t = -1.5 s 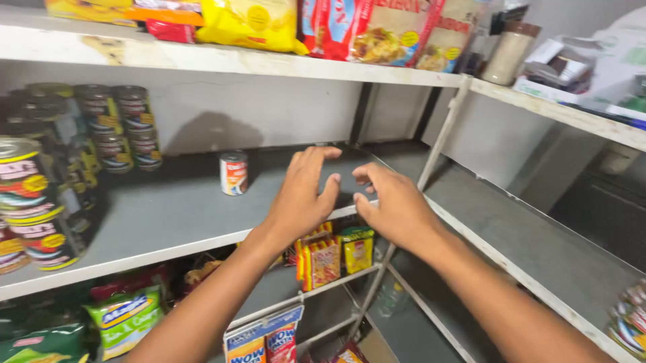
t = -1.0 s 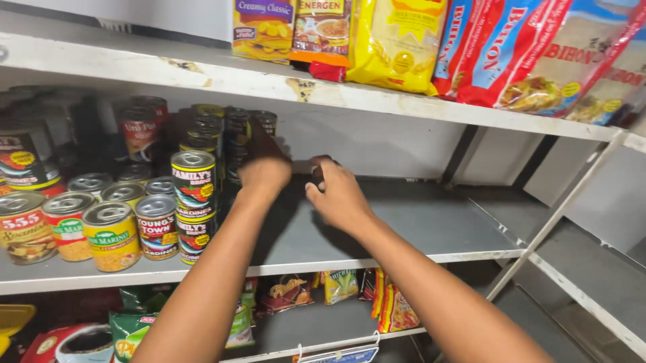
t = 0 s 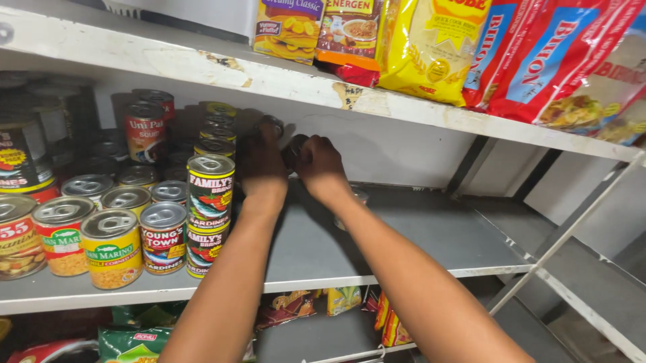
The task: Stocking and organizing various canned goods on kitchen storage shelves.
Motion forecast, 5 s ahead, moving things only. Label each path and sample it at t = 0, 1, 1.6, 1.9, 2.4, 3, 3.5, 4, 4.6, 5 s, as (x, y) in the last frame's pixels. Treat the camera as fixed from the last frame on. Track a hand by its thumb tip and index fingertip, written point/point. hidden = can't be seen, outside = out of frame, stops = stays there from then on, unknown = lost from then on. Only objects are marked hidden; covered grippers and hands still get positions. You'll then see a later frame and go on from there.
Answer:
green Young's Town sardine can: (268, 133) outside outside outside outside outside outside outside outside outside
green Young's Town sardine can: (295, 151) outside outside outside outside outside outside outside outside outside
left hand: (278, 153)/(263, 122) outside outside outside outside outside outside outside outside outside
right hand: (299, 157)/(306, 155) outside outside outside outside outside outside outside outside outside

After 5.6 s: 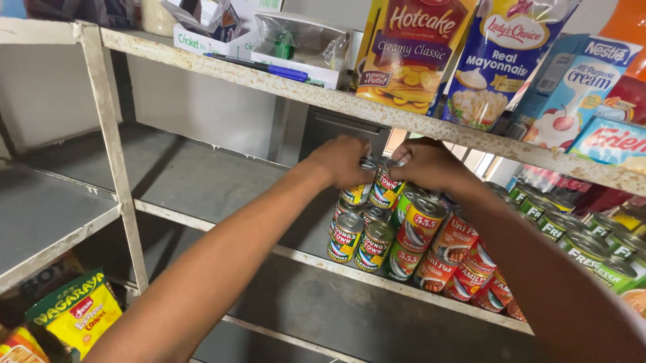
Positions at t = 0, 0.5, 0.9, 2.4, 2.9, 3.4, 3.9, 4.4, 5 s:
left hand: (372, 180)/(365, 160) (366, 185)/(361, 166) (357, 185)/(356, 159) outside outside unknown
right hand: (394, 176)/(401, 160) (386, 180)/(393, 168) (385, 184)/(397, 170) (391, 195)/(390, 181) (190, 211)/(196, 175) unknown

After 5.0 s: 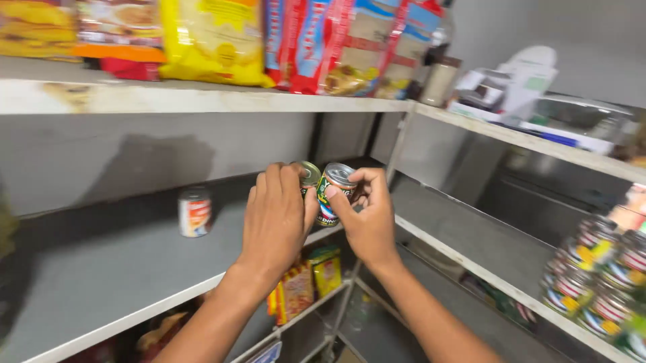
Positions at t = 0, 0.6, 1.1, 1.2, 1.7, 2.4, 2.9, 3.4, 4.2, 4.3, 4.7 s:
green Young's Town sardine can: (307, 184) (588, 250) (590, 259) (593, 257) (595, 261) (588, 259) (588, 259) hidden hidden hidden hidden
green Young's Town sardine can: (334, 194) (622, 270) (631, 276) (631, 275) (629, 277) (632, 280) (632, 280) hidden hidden hidden hidden
wire rack of Wow Pasta packets: (262, 355) (262, 355) (262, 355) (262, 355) (262, 355) (262, 355) (262, 355) (262, 355) outside outside outside
left hand: (313, 192)/(299, 175) (598, 246)/(587, 226) (605, 251)/(589, 234) (607, 251)/(592, 234) (614, 256)/(600, 234) (563, 324)/(551, 276) outside/(432, 352) outside outside outside outside
right hand: (332, 190)/(350, 179) (633, 267)/outside (643, 267)/outside (645, 268)/outside outside (607, 319)/(622, 302) outside/(553, 342) outside outside outside outside

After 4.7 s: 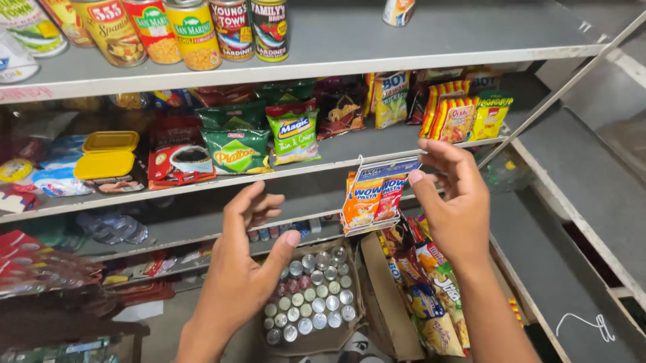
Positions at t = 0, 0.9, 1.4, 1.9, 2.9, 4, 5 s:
stack of two black Family's sardine cans: (271, 27) (271, 27) outside outside outside (308, 1) (308, 1)
left hand: (293, 236)/(257, 186) outside outside (302, 5)/outside outside outside outside
right hand: (413, 174)/(427, 144) (312, 24)/(323, 6) (313, 32)/(321, 16) (312, 35)/(324, 19) (465, 3)/outside outside outside

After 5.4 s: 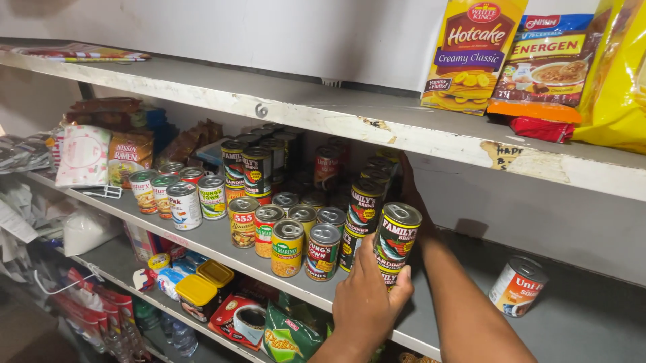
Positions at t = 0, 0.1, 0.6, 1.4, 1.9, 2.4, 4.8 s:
stacked Mega and Young's Town cans: (389, 163) (383, 162) (389, 166) (393, 183) (410, 182) (512, 256) hidden
right hand: (377, 198)/(400, 153) (382, 199)/(394, 163) (400, 188)/(389, 185) (399, 195)/(390, 192) (401, 193)/(403, 184) (525, 259)/(511, 245) unknown

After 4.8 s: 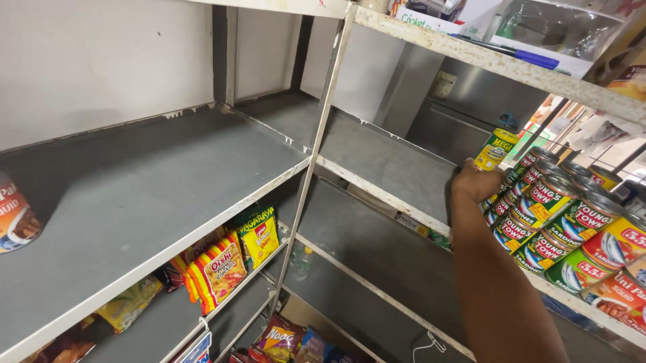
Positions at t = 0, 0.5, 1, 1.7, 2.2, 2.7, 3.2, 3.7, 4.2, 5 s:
stack of two black Family's sardine cans: hidden hidden hidden (451, 155) (508, 145) (491, 170) (485, 174) (498, 179) (491, 183) (491, 183)
right hand: (469, 160)/(492, 166) (456, 175)/(478, 180) (418, 198)/(432, 188) (445, 188)/(447, 189) (424, 201)/(431, 182) (429, 195)/(440, 197) (438, 219)/(447, 218) (463, 274)/(470, 270) (466, 277)/(473, 271) (422, 197)/(429, 191)

